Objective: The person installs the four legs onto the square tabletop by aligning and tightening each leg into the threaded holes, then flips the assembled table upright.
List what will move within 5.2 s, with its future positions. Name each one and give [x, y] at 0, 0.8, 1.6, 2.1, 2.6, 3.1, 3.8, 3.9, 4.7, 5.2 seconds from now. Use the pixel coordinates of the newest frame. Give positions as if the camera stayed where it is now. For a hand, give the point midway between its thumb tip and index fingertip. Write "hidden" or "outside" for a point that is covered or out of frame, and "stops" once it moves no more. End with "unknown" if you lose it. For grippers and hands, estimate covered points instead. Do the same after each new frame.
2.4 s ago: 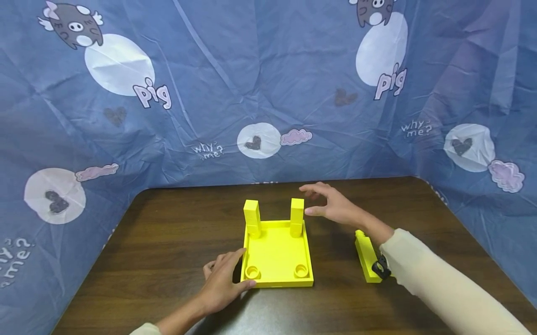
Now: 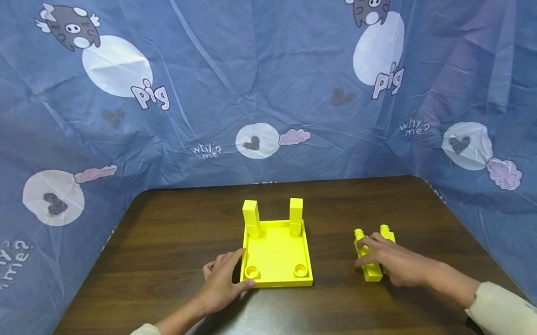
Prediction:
yellow square table leg: [368, 257] [367, 256] [359, 254] [351, 245] [343, 242] [332, 240] [314, 247] [311, 248] [304, 255] [300, 255]
right hand: [367, 260] [365, 267] [354, 254] [343, 241] [338, 235] [328, 231] [312, 234] [309, 236] [301, 242] [297, 245]

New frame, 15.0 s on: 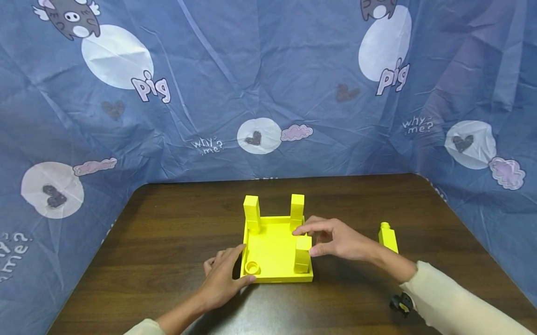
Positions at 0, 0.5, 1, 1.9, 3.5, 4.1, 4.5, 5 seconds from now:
yellow square table leg: [388, 247] [388, 247] [388, 247] [388, 247] [387, 248] [387, 249] [384, 251] [374, 242]
right hand: [296, 238] [312, 233] [331, 240] [346, 247] [382, 257] [380, 257] [373, 256] [361, 239]

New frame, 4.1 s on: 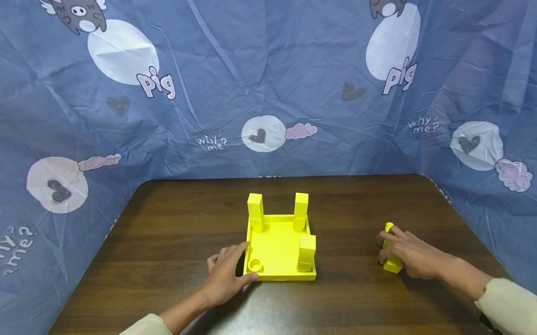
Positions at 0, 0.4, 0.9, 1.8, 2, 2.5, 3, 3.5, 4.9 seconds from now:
yellow square table leg: [392, 249] [388, 251] [379, 242] [364, 219] [356, 214] [330, 209] [301, 212] [278, 228] [253, 250]
right hand: [383, 257] [377, 256] [365, 239] [354, 212] [348, 207] [325, 201] [296, 203] [275, 218] [250, 239]

